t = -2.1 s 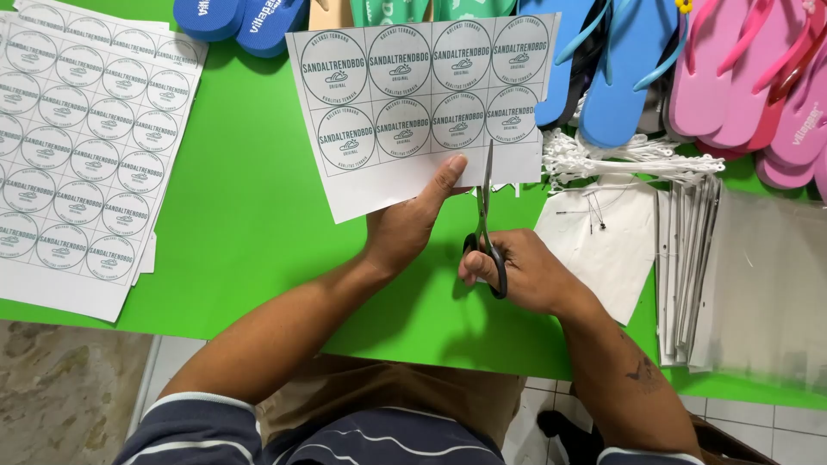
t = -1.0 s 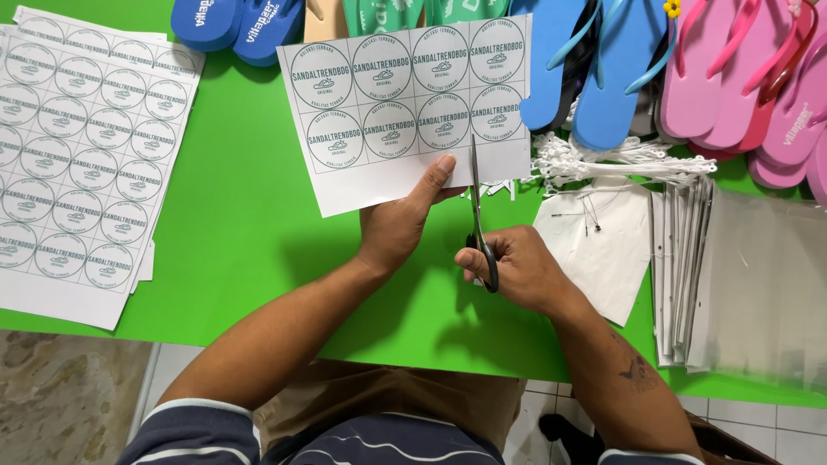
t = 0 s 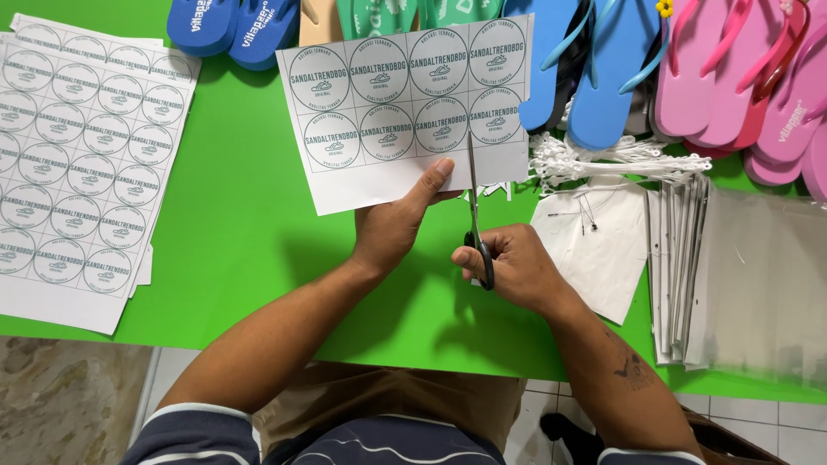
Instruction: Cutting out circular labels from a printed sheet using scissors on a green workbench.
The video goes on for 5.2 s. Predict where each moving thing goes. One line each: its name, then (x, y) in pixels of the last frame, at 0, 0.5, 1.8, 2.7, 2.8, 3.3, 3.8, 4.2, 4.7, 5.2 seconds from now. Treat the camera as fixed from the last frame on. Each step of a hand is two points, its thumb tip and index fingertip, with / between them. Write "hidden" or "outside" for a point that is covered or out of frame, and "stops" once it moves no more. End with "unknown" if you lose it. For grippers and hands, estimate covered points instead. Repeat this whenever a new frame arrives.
black-handled scissors: (476, 223) (475, 223) (481, 221) (486, 219) (486, 218) (489, 217) (490, 216) (492, 214) stops
partial sheet of printed labels: (407, 111) (406, 113) (419, 120) (426, 127) (427, 126) (432, 132) (434, 137) (437, 135) (441, 139) (442, 142)
left hand: (449, 166)/(444, 148) (454, 165)/(448, 147) (463, 193)/(446, 166) (464, 191)/(444, 159) (462, 194)/(442, 163) (469, 195)/(447, 164) (473, 198)/(449, 170) (470, 196)/(455, 170) (481, 193)/(459, 178) (477, 197)/(462, 181)
right hand: (449, 248)/(465, 278) (450, 246)/(465, 277) (455, 244)/(469, 272) (457, 241)/(471, 270) (458, 241)/(472, 270) (462, 239)/(474, 267) (463, 239)/(476, 266) (463, 236)/(474, 263) (467, 234)/(479, 263) (469, 231)/(480, 259)

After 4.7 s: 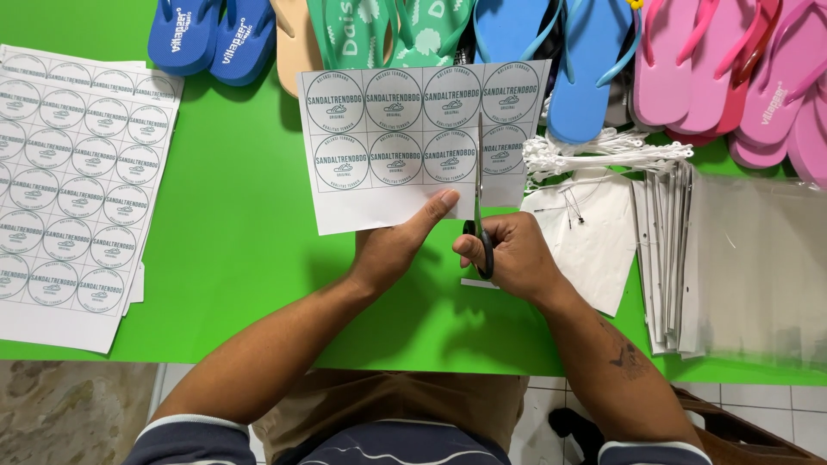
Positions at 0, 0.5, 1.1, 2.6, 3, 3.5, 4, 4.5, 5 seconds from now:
black-handled scissors: (478, 212) (480, 210) (482, 210) (491, 201) (492, 200) (495, 195) (600, 157) (578, 160) (557, 159)
partial sheet of printed labels: (419, 142) (420, 145) (423, 148) (422, 158) (422, 158) (419, 161) (309, 154) (265, 177) (265, 177)
printed label strip with blank end: hidden hidden hidden hidden hidden (523, 137) (523, 137) (479, 200) (474, 201)
left hand: (460, 194)/(440, 179) (457, 197)/(443, 182) (460, 200)/(443, 182) (466, 200)/(456, 186) (467, 201)/(459, 191) (481, 194)/(467, 187) (331, 159)/(381, 162) (460, 239)/(457, 235) (472, 208)/(449, 186)
right hand: (451, 235)/(466, 263) (453, 232)/(466, 259) (454, 230)/(467, 260) (461, 220)/(474, 253) (463, 218)/(473, 252) (467, 217)/(478, 248) (570, 148)/(537, 177) (506, 175)/(558, 158) (503, 175)/(556, 159)

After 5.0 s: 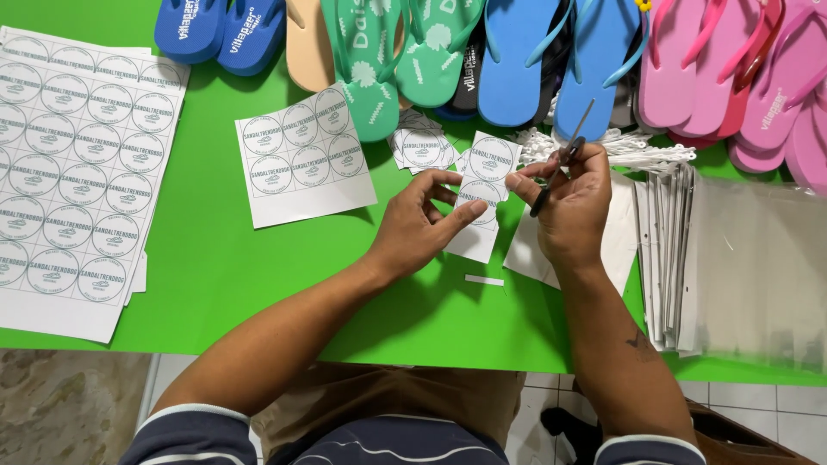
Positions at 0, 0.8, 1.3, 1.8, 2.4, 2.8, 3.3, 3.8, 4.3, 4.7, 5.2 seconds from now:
black-handled scissors: (565, 158) (571, 156) (477, 216) stops
printed label strip with blank end: (482, 196) (453, 158) (431, 130) (438, 158) (445, 165) (448, 164) (439, 160) (433, 156) (429, 154) (429, 158) (417, 182)
left hand: (479, 204)/(456, 182) (451, 177)/(433, 158) (419, 141)/(407, 137) (430, 159)/(411, 156) (435, 162)/(419, 161) (441, 167)/(421, 162) (437, 164)/(415, 158) (437, 161)/(412, 158) (433, 159)/(411, 156) (439, 162)/(417, 155) (411, 135)/(404, 131)
right hand: (510, 172)/(563, 157) (516, 168)/(531, 165) (465, 250)/(465, 263) (465, 245)/(465, 258) (460, 253)/(466, 264) (460, 252)/(466, 264) (457, 252)/(473, 269) (456, 249)/(476, 270) (454, 249)/(474, 272) (455, 249)/(475, 268) (460, 253)/(484, 267)

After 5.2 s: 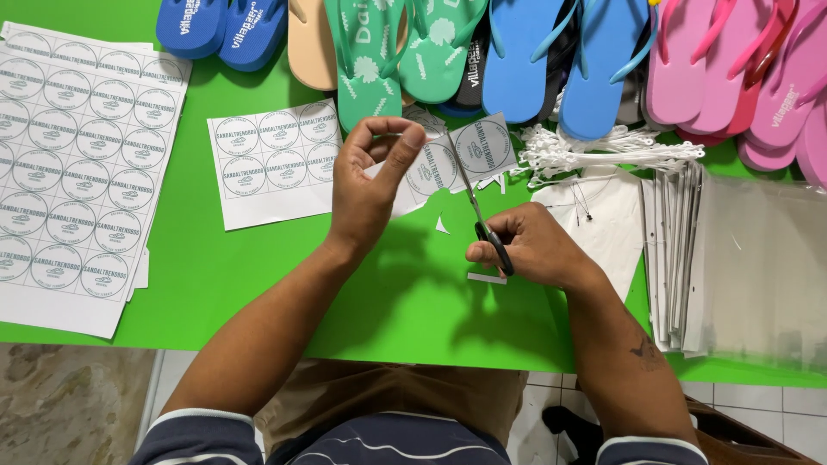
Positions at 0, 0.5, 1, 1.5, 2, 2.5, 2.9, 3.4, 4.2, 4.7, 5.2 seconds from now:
black-handled scissors: (478, 213) (471, 238) (529, 171) (600, 148) (614, 151) (555, 154) (610, 137) (607, 140) (619, 136) (596, 146) (579, 164)
printed label strip with blank end: (420, 178) (471, 207) stops
square single printed label: (483, 147) (452, 181) (412, 228) (450, 235) (452, 280) (472, 212) (539, 137) (539, 140) (550, 133) (533, 141) (504, 157)
round printed label: hidden (480, 156) (480, 156) (480, 156) (480, 156) (480, 156) (480, 156) (489, 150) (502, 194) (497, 201) (497, 201)
left hand: (414, 131)/(407, 126) (439, 166)/(438, 163) (406, 199)/(405, 203) (446, 210)/(444, 210) (459, 267)/(448, 264) (466, 197)/(456, 200) (468, 163)/(448, 144) (482, 156)/(472, 144) (494, 207)/(485, 196) (489, 245)/(485, 204) (484, 164)/(480, 169)
right hand: (464, 251)/(487, 264) (466, 274)/(505, 277) (497, 186)/(500, 219) (563, 148)/(539, 174) (553, 145)/(547, 156) (491, 196)/(524, 169) (558, 136)/(603, 138) (559, 137)/(601, 141) (571, 135)/(614, 142) (552, 142)/(597, 145) (538, 158)/(567, 157)

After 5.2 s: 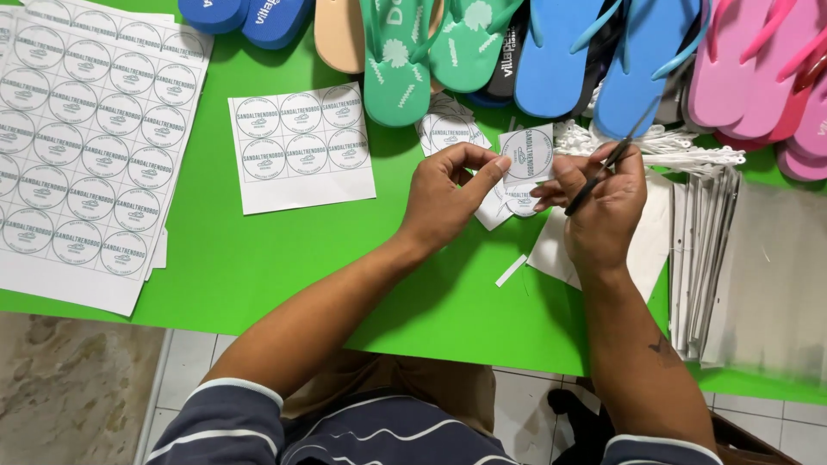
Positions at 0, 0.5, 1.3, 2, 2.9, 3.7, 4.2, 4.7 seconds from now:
black-handled scissors: (607, 164) (632, 166) (574, 156) (566, 158) (490, 219) (489, 215) stops
square single printed label: (527, 154) (517, 172) (499, 180) (493, 175) (454, 129) (462, 137) stops
left hand: (506, 161)/(501, 165) (493, 171)/(490, 172) (502, 187)/(492, 189) (503, 183)/(490, 186) (467, 133)/(459, 146) (471, 144)/(462, 158) stops
right hand: (564, 156)/(595, 156) (553, 159)/(592, 154) (525, 176)/(563, 158) (523, 184)/(558, 161) (473, 243)/(476, 266) (468, 234)/(476, 262) stops

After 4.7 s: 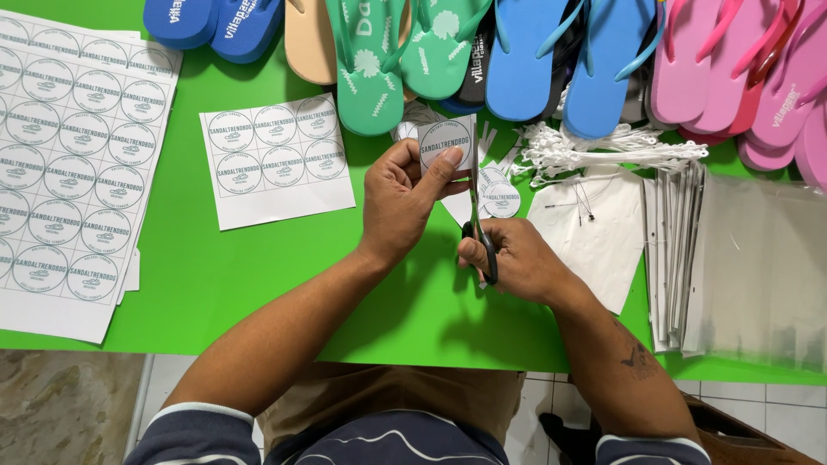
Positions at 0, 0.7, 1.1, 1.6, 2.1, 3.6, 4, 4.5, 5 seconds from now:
black-handled scissors: (474, 216) (474, 215) (472, 213) (472, 213) (467, 216) (469, 215) (544, 178) (552, 184) (538, 182)
square single printed label: (446, 145) (442, 143) (440, 141) (437, 142) (427, 148) (433, 153) (443, 165) (469, 206) (473, 187)
left hand: (456, 152)/(449, 165) (451, 149)/(444, 161) (450, 148)/(442, 162) (449, 146)/(441, 160) (437, 135)/(433, 147) (445, 142)/(440, 150) (462, 154)/(454, 164) (484, 215)/(475, 210) (477, 188)/(467, 186)
right hand: (456, 237)/(464, 264) (452, 234)/(465, 264) (452, 234)/(466, 266) (449, 234)/(466, 266) (446, 244)/(464, 269) (446, 241)/(466, 264) (511, 191)/(499, 214) (491, 197)/(529, 176) (488, 197)/(528, 179)

